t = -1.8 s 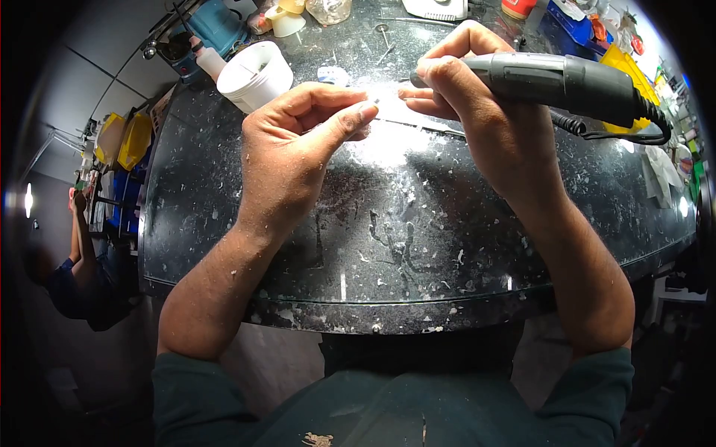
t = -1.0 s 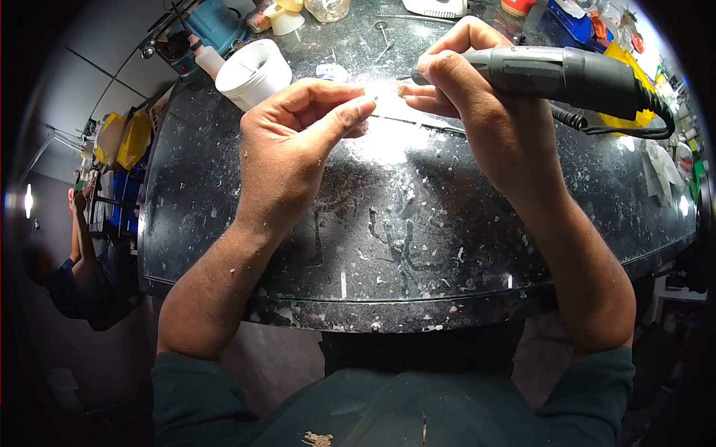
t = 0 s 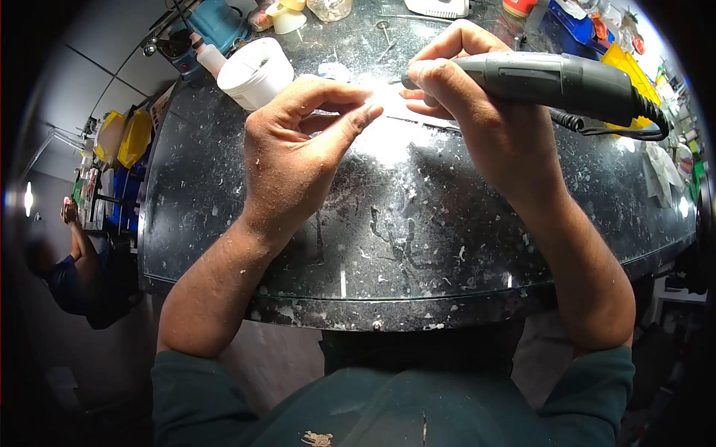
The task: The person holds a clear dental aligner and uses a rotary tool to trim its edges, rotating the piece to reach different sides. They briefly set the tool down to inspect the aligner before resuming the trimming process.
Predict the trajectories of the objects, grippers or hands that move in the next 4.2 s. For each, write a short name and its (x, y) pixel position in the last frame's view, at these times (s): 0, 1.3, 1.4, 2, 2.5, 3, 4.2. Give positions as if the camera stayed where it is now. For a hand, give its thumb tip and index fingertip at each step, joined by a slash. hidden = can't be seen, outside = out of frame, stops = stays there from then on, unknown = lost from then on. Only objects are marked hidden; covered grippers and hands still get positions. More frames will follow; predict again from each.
clear dental aligner: (384, 93) (379, 74) (383, 77) (375, 69) stops
dark gray rotary tool: (530, 79) (532, 76) (529, 80) (527, 58) (542, 68) (544, 72) (538, 67)
left hand: (369, 118)/(367, 98) (344, 87)/(347, 67) (350, 90)/(350, 67) (343, 91)/(340, 67) (338, 92)/(338, 75) (341, 97)/(341, 81) (341, 95)/(342, 73)
right hand: (427, 69)/(417, 76) (435, 43)/(430, 22) (424, 57)/(418, 23) (453, 39)/(424, 21) (443, 39)/(435, 35) (434, 53)/(442, 51) (431, 46)/(432, 51)

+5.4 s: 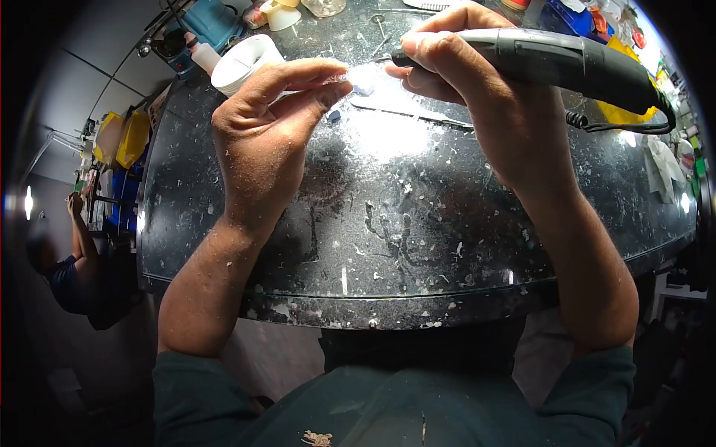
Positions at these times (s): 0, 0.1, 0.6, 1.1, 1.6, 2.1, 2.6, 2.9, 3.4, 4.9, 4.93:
clear dental aligner: (365, 70) (364, 71) (366, 71) (368, 71) (381, 74) (383, 71) (370, 70) (366, 75) (358, 91) stops
dark gray rotary tool: (537, 58) (536, 58) (539, 58) (537, 56) (537, 77) (522, 57) (505, 88) (509, 85) (492, 96) (492, 105) (490, 105)
left hand: (337, 94)/(338, 74) (339, 94)/(340, 74) (340, 95)/(343, 74) (341, 95)/(344, 75) (344, 96)/(347, 76) (348, 94)/(344, 70) (347, 94)/(343, 74) (348, 91)/(353, 72) (323, 89)/(350, 83) (341, 88)/(357, 79) (341, 88)/(356, 80)
right hand: (422, 47)/(425, 50) (420, 48)/(426, 51) (420, 48)/(424, 52) (422, 45)/(426, 53) (406, 33)/(408, 18) (414, 59)/(404, 29) (389, 67)/(396, 31) (391, 77)/(389, 42) (373, 105)/(369, 59) (367, 100)/(370, 60) (366, 102)/(369, 61)

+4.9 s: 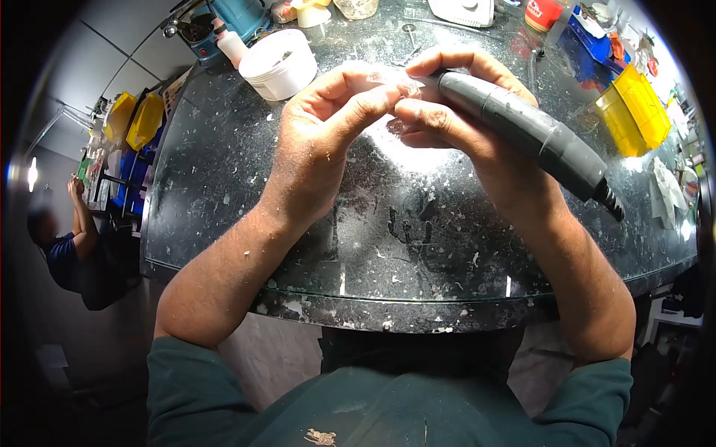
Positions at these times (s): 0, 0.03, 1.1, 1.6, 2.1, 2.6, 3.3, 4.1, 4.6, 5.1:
clear dental aligner: (403, 94) (403, 94) (400, 82) (409, 78) (406, 75) (404, 80) (412, 95) (411, 95) (411, 91) (407, 78)
dark gray rotary tool: (524, 127) (522, 127) (512, 131) (513, 133) (526, 115) (556, 100) (552, 107) (550, 105) (551, 103) (524, 132)
left hand: (385, 93)/(399, 86) (384, 93)/(398, 87) (385, 91)/(383, 69) (387, 96)/(385, 76) (380, 88)/(373, 71) (386, 97)/(376, 85) (387, 100)/(378, 92) (389, 104)/(380, 93) (389, 102)/(378, 91) (382, 92)/(379, 65)
right hand: (412, 108)/(414, 69) (410, 110)/(413, 71) (422, 100)/(422, 68) (421, 99)/(427, 55) (440, 73)/(439, 40) (486, 68)/(455, 56) (472, 65)/(444, 54) (457, 60)/(445, 46) (454, 60)/(449, 44) (428, 96)/(432, 52)

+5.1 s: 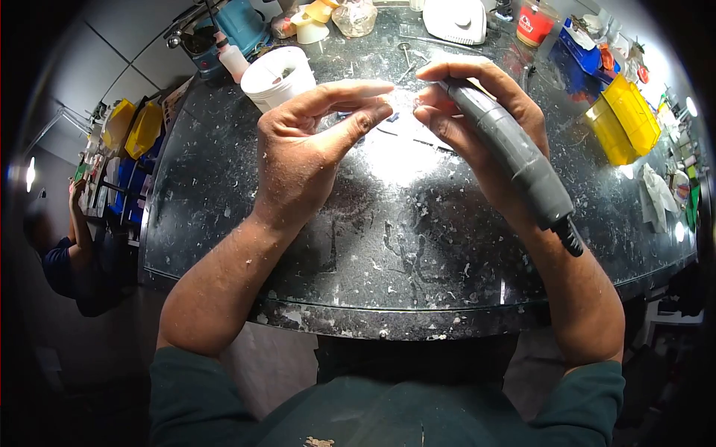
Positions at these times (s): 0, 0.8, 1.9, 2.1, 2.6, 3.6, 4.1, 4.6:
clear dental aligner: (404, 101) (407, 101) (401, 100) (402, 107) (394, 106) (417, 90) (401, 98) (399, 95)
dark gray rotary tool: (512, 150) (512, 156) (519, 154) (524, 143) (511, 155) (532, 134) (518, 161) (546, 119)
left hand: (381, 114)/(378, 87) (388, 121)/(379, 95) (389, 128)/(384, 100) (382, 124)/(379, 97) (374, 115)/(389, 108) (361, 91)/(374, 84) (379, 117)/(383, 91) (372, 113)/(372, 91)
right hand: (423, 117)/(427, 76) (429, 113)/(431, 71) (427, 114)/(427, 69) (427, 110)/(428, 70) (417, 124)/(421, 79) (448, 97)/(458, 56) (432, 91)/(446, 58) (467, 80)/(457, 69)

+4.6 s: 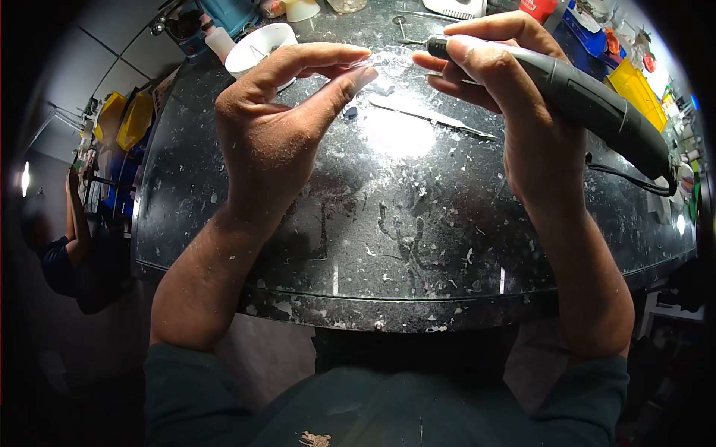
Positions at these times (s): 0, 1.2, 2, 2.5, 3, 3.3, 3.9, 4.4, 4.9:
clear dental aligner: (390, 61) (399, 61) (403, 61) (403, 63) (401, 67) stops
dark gray rotary tool: (559, 89) (574, 84) stops
left hand: (361, 83)/(361, 59) (363, 81)/(360, 63) (367, 85)/(363, 64) (363, 86)/(363, 66) (362, 89)/(362, 65) (363, 89)/(367, 67) (368, 91)/(373, 71) (368, 90)/(364, 69) (366, 92)/(363, 72)
right hand: (469, 42)/(456, 33) (483, 35)/(483, 37) (481, 37)/(483, 40) (476, 47)/(482, 48) (460, 51)/(469, 50) (455, 57)/(466, 54) (457, 53)/(463, 55) (445, 47)/(463, 44) (453, 40)/(464, 43)

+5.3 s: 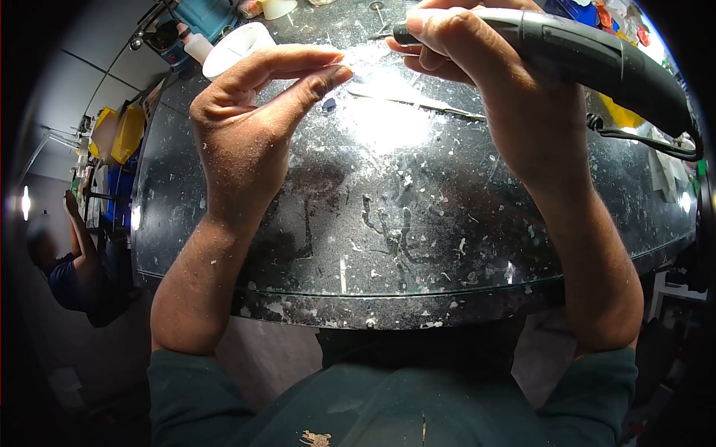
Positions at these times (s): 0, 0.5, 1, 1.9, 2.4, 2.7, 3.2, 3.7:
left hand: (332, 80)/(330, 61) (333, 82)/(335, 61) (338, 81)/(334, 59) (335, 90)/(337, 60) (338, 94)/(340, 66) (339, 94)/(340, 67) (340, 93)/(341, 66) (343, 96)/(345, 70)

